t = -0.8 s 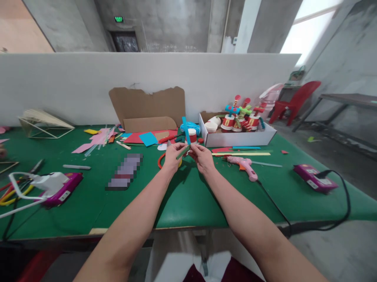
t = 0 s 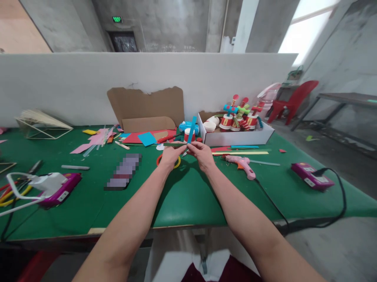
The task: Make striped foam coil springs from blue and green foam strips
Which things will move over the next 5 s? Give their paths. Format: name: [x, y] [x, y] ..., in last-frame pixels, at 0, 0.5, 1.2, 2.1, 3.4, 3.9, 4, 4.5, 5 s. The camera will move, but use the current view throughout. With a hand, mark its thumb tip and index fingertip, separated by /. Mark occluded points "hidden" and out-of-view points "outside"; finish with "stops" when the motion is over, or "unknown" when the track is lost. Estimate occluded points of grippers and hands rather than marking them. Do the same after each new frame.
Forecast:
left hand: [188, 145]/[186, 145] [184, 141]/[181, 143] [182, 140]/[180, 142] [189, 144]/[183, 148] [191, 144]/[188, 147] [191, 145]/[187, 148] [191, 145]/[186, 148] [188, 144]/[185, 147] [188, 143]/[185, 146]
right hand: [187, 144]/[189, 144] [187, 145]/[189, 146] [191, 142]/[196, 144] [185, 147]/[187, 148] [189, 143]/[191, 146] [189, 143]/[190, 146] [189, 143]/[190, 146] [197, 138]/[197, 142] [199, 140]/[201, 143]

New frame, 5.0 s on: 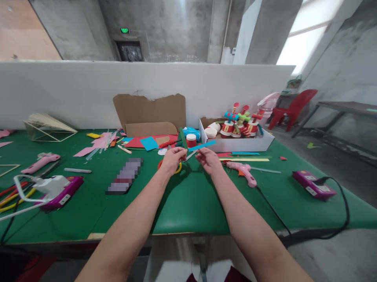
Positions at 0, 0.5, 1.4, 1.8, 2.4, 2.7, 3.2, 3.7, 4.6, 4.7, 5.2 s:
left hand: [189, 149]/[186, 152] [192, 151]/[187, 153] [192, 151]/[188, 154] [192, 152]/[189, 154] [190, 148]/[186, 150] [192, 149]/[188, 152] [192, 149]/[188, 153] [191, 150]/[187, 152] [190, 149]/[186, 153] [190, 149]/[185, 153] [172, 140]/[172, 144]
right hand: [200, 146]/[202, 149] [189, 150]/[191, 152] [189, 150]/[190, 151] [190, 149]/[189, 150] [189, 150]/[189, 148] [190, 150]/[191, 151] [190, 151]/[191, 153] [188, 154]/[189, 150] [189, 151]/[191, 152] [189, 151]/[191, 152] [194, 148]/[198, 149]

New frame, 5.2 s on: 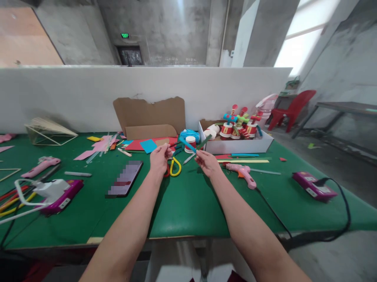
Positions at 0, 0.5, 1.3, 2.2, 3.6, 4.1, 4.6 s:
left hand: [171, 142]/[171, 146] [191, 152]/[189, 154] [189, 151]/[187, 154] [189, 152]/[188, 154] [189, 152]/[187, 156] [190, 153]/[187, 157] [192, 156]/[189, 157]
right hand: [193, 150]/[197, 151] [189, 152]/[191, 154] stops

